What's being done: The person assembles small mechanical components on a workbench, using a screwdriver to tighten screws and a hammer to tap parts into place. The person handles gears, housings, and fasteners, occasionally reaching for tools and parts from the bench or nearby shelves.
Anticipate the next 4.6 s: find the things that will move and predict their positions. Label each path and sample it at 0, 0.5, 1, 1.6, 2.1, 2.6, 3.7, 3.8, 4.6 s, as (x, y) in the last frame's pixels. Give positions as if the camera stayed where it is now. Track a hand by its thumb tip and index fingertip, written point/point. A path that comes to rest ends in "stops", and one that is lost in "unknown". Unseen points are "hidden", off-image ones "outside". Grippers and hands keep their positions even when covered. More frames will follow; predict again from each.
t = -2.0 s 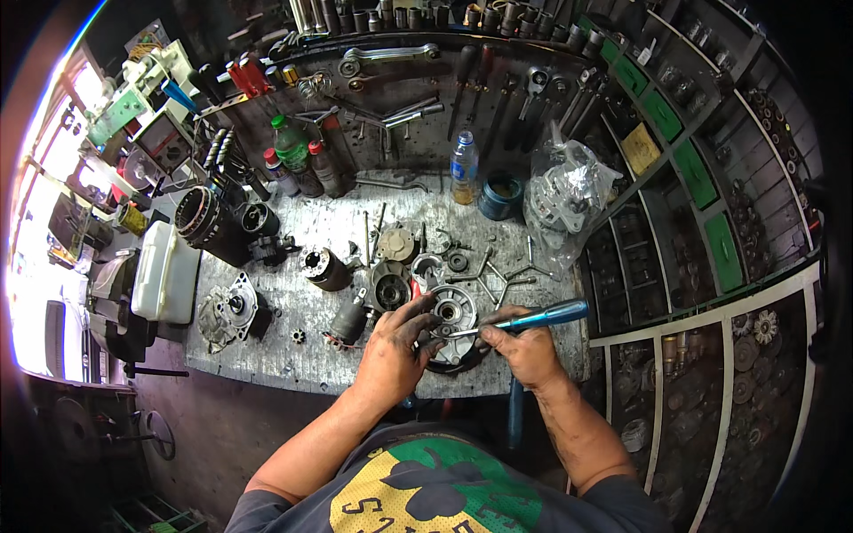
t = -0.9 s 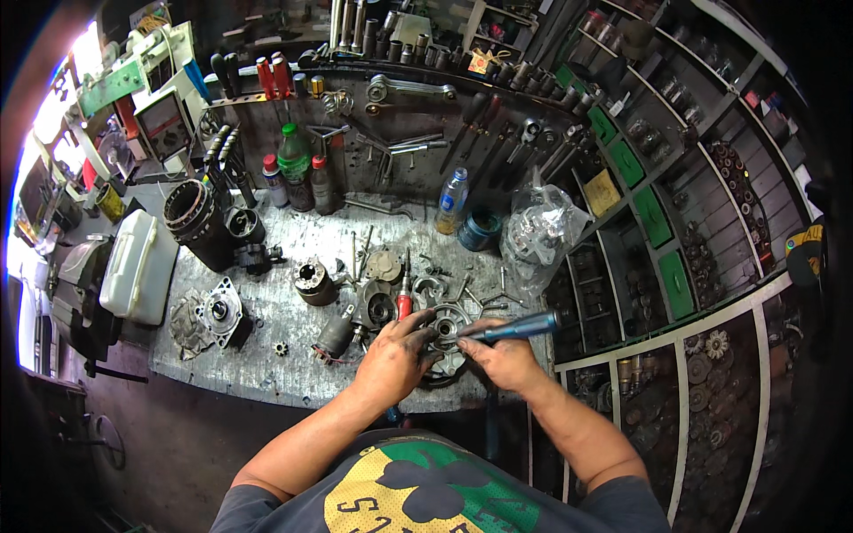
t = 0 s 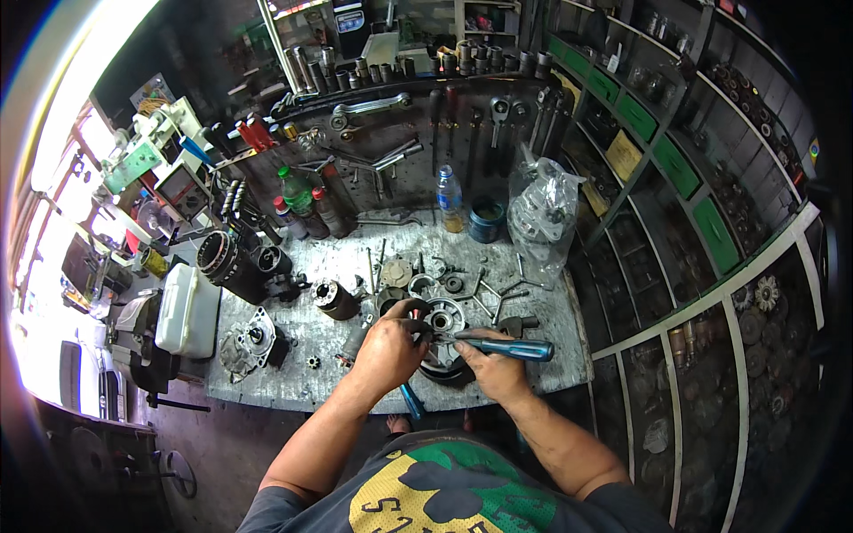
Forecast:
blue-handled screwdriver: (504, 348) (514, 350) (590, 362) (545, 345) (506, 321) (554, 315) (539, 333) stops
Y-shaped socket wrench: (501, 297) (501, 297) (501, 297) (501, 297) (501, 297) (501, 297) (501, 297) (501, 297) (534, 331)
left hand: (429, 336)/(428, 327) (424, 335)/(423, 320) (325, 344)/(319, 343) (328, 326)/(321, 314) (441, 373)/(418, 312) (402, 387)/(381, 344) (405, 388)/(384, 343) (409, 386)/(390, 340) (468, 369)/(455, 314)
right hand: (456, 344)/(459, 338) (471, 342)/(472, 342) (569, 340)/(569, 326) (541, 338)/(547, 329) (529, 306)/(517, 302) (543, 323)/(558, 315) (514, 281)/(516, 268) (515, 287)/(519, 272) (527, 306)/(501, 294)

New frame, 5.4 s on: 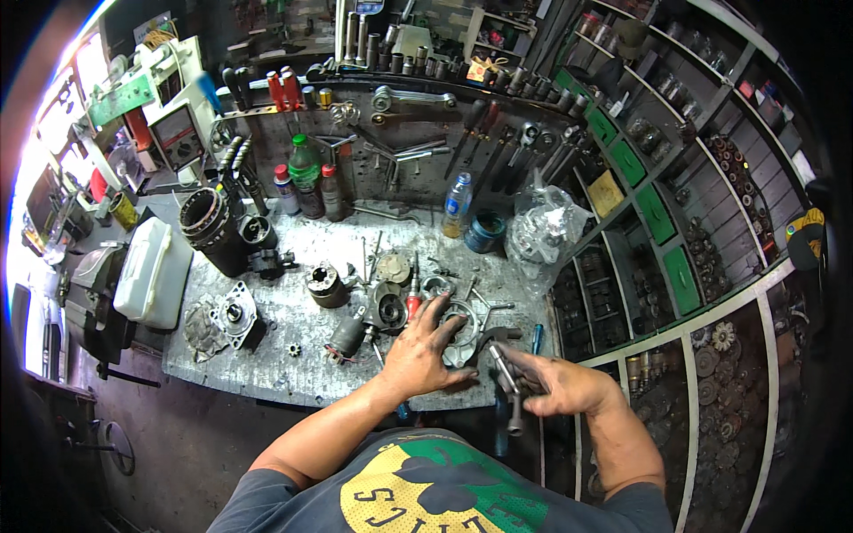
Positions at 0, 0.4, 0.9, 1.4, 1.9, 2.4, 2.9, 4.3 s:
Y-shaped socket wrench: (510, 384) (477, 362) (464, 355) (463, 344) (457, 345) (465, 376) (468, 346) (470, 351)
silver starter motor housing: (458, 350) (461, 351) (464, 338) (453, 352) (452, 330) (466, 333) (463, 327) (460, 327)
left hand: (469, 372)/(460, 316) (468, 369)/(463, 316) (466, 368)/(464, 314) (465, 369)/(460, 317) (465, 359)/(475, 318) (461, 383)/(468, 342) (464, 371)/(470, 324) (460, 370)/(473, 318)
right hand: (517, 409)/(493, 344) (480, 369)/(487, 361) (470, 367)/(471, 352) (463, 365)/(470, 350) (445, 354)/(468, 320) (447, 404)/(449, 387) (464, 351)/(452, 351) (475, 369)/(454, 359)

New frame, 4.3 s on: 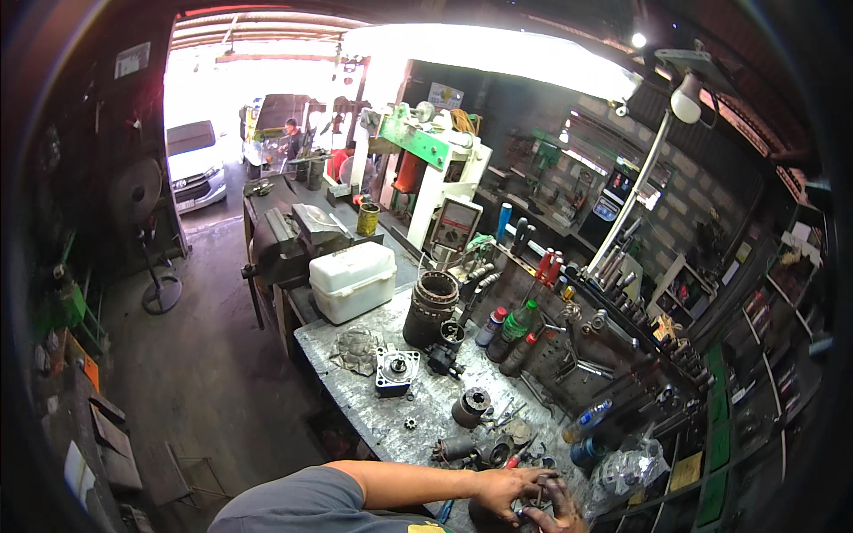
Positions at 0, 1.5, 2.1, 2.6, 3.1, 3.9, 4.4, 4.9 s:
Y-shaped socket wrench: (538, 506) (548, 508) (544, 514) (536, 522) (581, 522) outside outside outside
left hand: (508, 521)/(548, 494) (505, 518)/(530, 502) (503, 517)/(527, 503) (503, 517)/(519, 501) (508, 518)/(518, 507) (508, 515)/(513, 508) (508, 511)/(521, 502) (496, 512)/(497, 501)
right hand: (535, 517)/(530, 502) (543, 501)/(534, 499) (541, 507)/(536, 495) (534, 519)/(529, 505) (578, 519)/(575, 515) outside outside (570, 532)/(584, 530)

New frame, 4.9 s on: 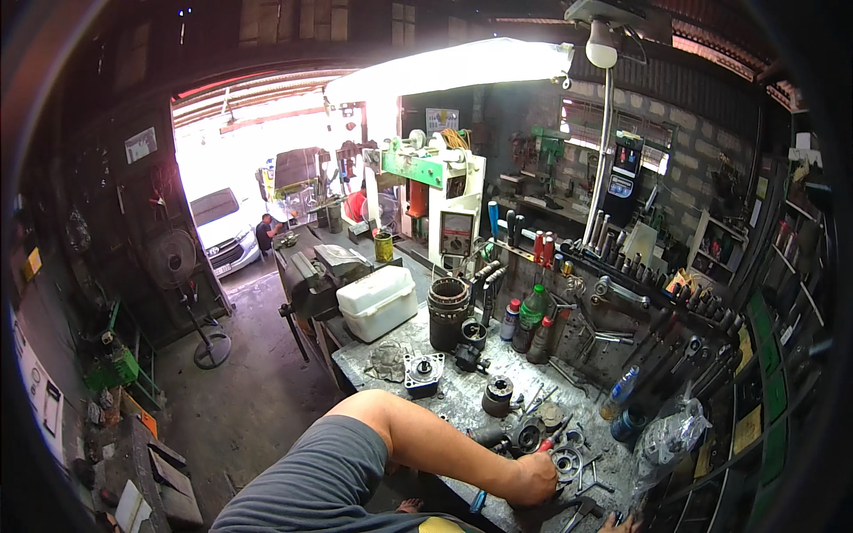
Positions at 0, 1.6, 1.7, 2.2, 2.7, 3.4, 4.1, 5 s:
Y-shaped socket wrench: (624, 520) (563, 485) (555, 486) stops
left hand: (530, 495)/(531, 484) (530, 496)/(562, 457) stops
right hand: (615, 512)/(632, 508) (551, 492)/(554, 492) (546, 489)/(548, 490) (546, 490)/(547, 487) (550, 489)/(551, 487) (544, 491)/(546, 485) (548, 489)/(547, 486) (549, 489)/(550, 491)

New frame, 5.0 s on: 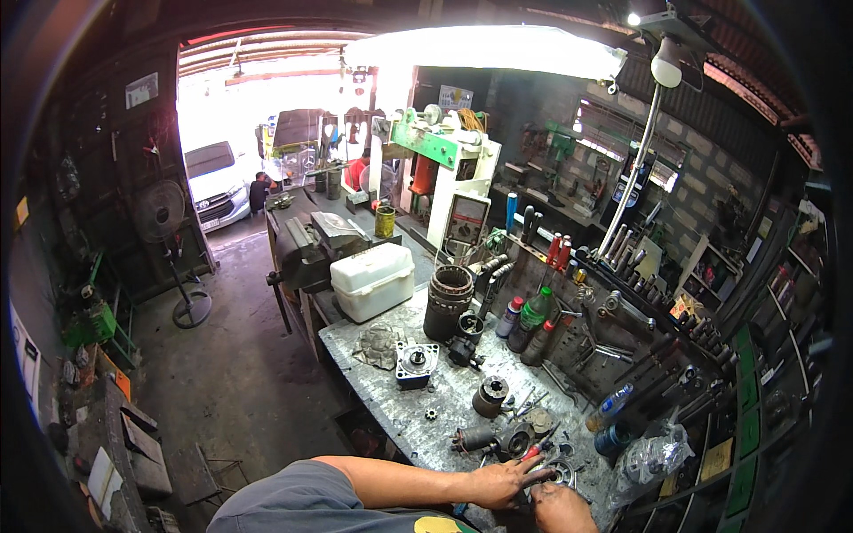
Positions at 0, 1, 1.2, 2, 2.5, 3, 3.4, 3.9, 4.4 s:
Y-shaped socket wrench: (536, 492) (538, 495) (535, 492) (551, 488) (524, 529) outside stops
round silver bearing cover: hidden hidden hidden hidden (551, 474) (561, 475) (610, 483) (606, 512) (608, 511)
silver starter motor housing: (544, 478) (544, 480) (542, 479) (538, 489) (523, 485) (522, 482) (534, 484) stops
left hand: (513, 503)/(552, 468) (520, 500)/(555, 467) (518, 502)/(551, 467) (518, 507)/(553, 465) (522, 503)/(542, 460) (517, 501)/(543, 468) (497, 481)/(523, 435) (455, 482)/(478, 449) (480, 496)/(503, 458)
right hand: (537, 499)/(537, 501) (538, 502)/(539, 499) (532, 500)/(536, 497) (551, 493)/(552, 485) (552, 518)/(549, 516) (552, 514)/(542, 508) (607, 487)/(599, 491) (610, 515)/(600, 520) (609, 510)/(607, 521)

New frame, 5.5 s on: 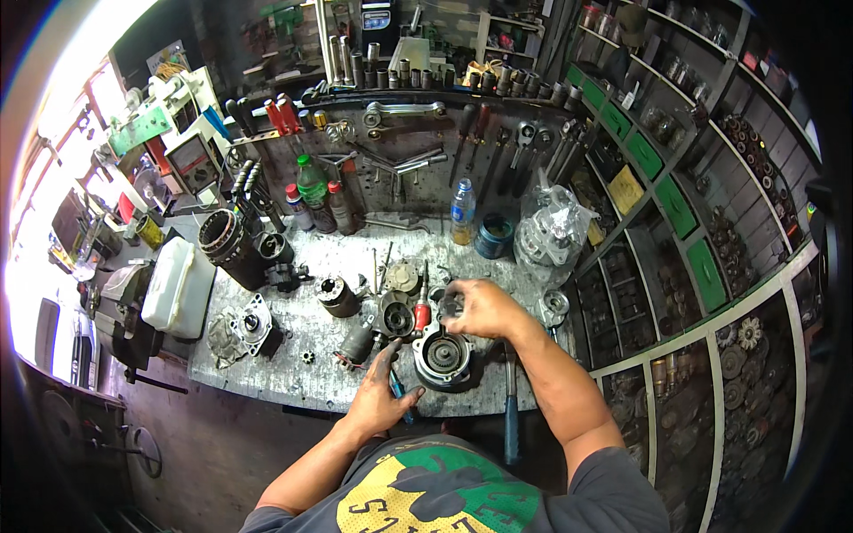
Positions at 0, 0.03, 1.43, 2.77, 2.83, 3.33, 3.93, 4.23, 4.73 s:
silver starter motor housing: (443, 354) (443, 354) (462, 357) (441, 355) (440, 356) (439, 355) (448, 349) (437, 350) (430, 355)
small dark metal gear: (453, 305) (458, 299) (492, 338) (460, 299) (470, 285) (485, 286) (503, 287) stops
left hand: (422, 391)/(395, 340) (421, 390)/(395, 339) (467, 347)/(467, 319) (434, 394)/(410, 336) (434, 395)/(410, 337) (438, 396)/(410, 340) (420, 354)/(433, 332) (418, 357)/(424, 329) (433, 370)/(411, 339)
right hand: (446, 325)/(449, 292) (449, 317)/(450, 289) (497, 314)/(494, 302) (462, 330)/(459, 307) (474, 304)/(475, 283) (449, 277)/(456, 264) (517, 313)/(499, 307) (482, 339)/(502, 314) (462, 347)/(479, 333)

